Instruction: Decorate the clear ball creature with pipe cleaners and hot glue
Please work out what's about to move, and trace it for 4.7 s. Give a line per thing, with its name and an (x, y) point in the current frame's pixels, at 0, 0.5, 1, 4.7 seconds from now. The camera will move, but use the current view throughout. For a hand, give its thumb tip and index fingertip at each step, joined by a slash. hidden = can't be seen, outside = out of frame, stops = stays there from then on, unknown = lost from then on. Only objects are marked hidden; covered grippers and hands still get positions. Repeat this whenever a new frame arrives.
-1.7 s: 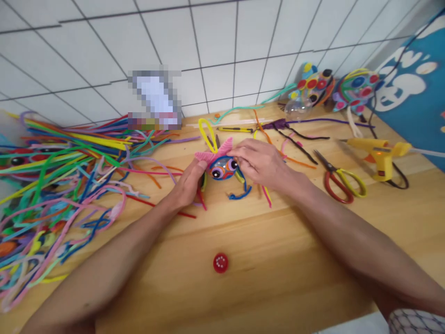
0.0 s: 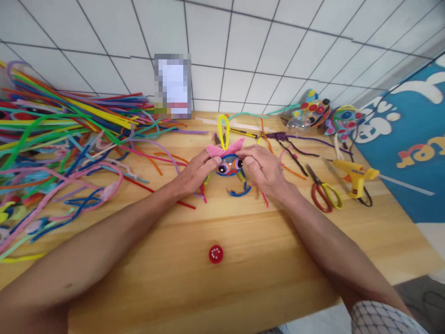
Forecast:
pipe cleaner ball creature with pink ears: (229, 163) (227, 163) (226, 165) (222, 152)
left hand: (222, 158)/(229, 154) (221, 156)/(221, 159) (215, 158)/(222, 151) (221, 151)/(224, 141)
right hand: (246, 159)/(234, 158) (243, 151)/(241, 151) (238, 157)/(237, 155) (241, 155)/(239, 150)

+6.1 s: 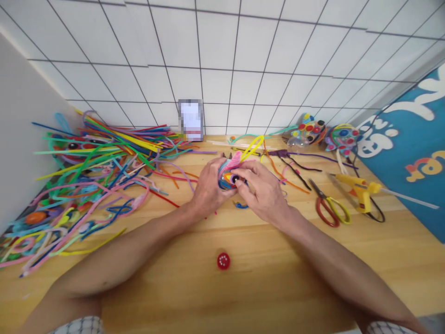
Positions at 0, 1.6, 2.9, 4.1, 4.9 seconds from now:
left hand: (236, 185)/(227, 160) (223, 164)/(233, 158) (228, 164)/(239, 161) (224, 168)/(232, 157) (228, 164)/(232, 159)
right hand: (239, 181)/(229, 174) (238, 181)/(235, 164) (239, 180)/(240, 169) (240, 179)/(240, 171) (238, 181)/(236, 169)

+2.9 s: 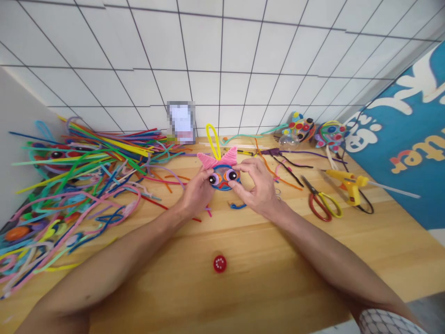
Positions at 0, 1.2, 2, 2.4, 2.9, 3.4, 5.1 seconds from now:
right hand: (231, 180)/(231, 170) (232, 180)/(231, 172) (230, 182)/(228, 170) (230, 182)/(227, 172) (228, 183)/(224, 172) (226, 184)/(222, 175) (235, 175)/(234, 164)

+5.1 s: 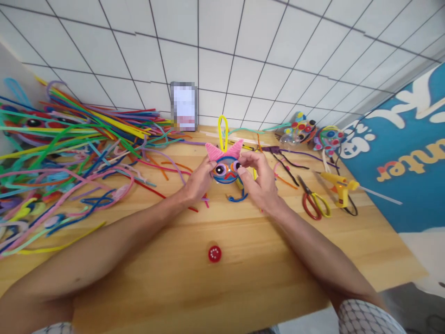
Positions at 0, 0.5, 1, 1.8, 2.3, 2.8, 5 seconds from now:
right hand: (239, 168)/(239, 156) (241, 167)/(241, 159) (244, 167)/(242, 160) (238, 174)/(235, 163) (233, 178)/(234, 162) (234, 171)/(236, 156) unknown

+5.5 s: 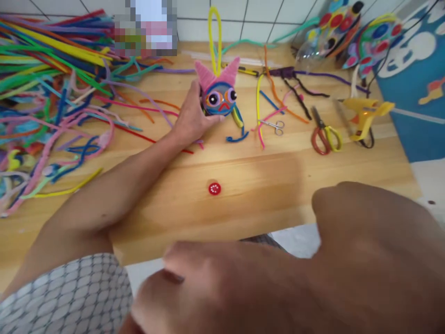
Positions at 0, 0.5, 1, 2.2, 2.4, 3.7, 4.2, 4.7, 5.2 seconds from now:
red bottle cap with small beads: (214, 188) (214, 188) (214, 188) (214, 188) (214, 188) (200, 186) (201, 185) stops

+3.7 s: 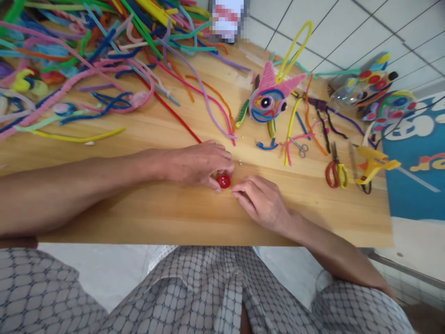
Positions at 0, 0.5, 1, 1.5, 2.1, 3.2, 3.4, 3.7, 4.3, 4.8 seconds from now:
red bottle cap with small beads: (223, 180) (225, 179) (227, 178) (225, 177) (227, 177) (252, 61) (263, 41) (264, 41) (262, 47) (289, 40)
left hand: (221, 187)/(221, 180) (222, 186)/(222, 179) (224, 183)/(222, 178) (223, 183)/(222, 176) (224, 186)/(225, 177) (247, 77)/(244, 69) (257, 54)/(255, 50) (256, 52)/(255, 52) (255, 57)/(254, 54) (240, 56)/(235, 62)
right hand: (233, 192)/(233, 194) (240, 166)/(239, 163) (237, 171)/(232, 174) (251, 144)/(247, 145) (240, 154)/(236, 156) (233, 199)/(231, 202) (230, 199)/(230, 202) (228, 200)/(228, 203) (222, 202)/(224, 202) (227, 197)/(228, 202)

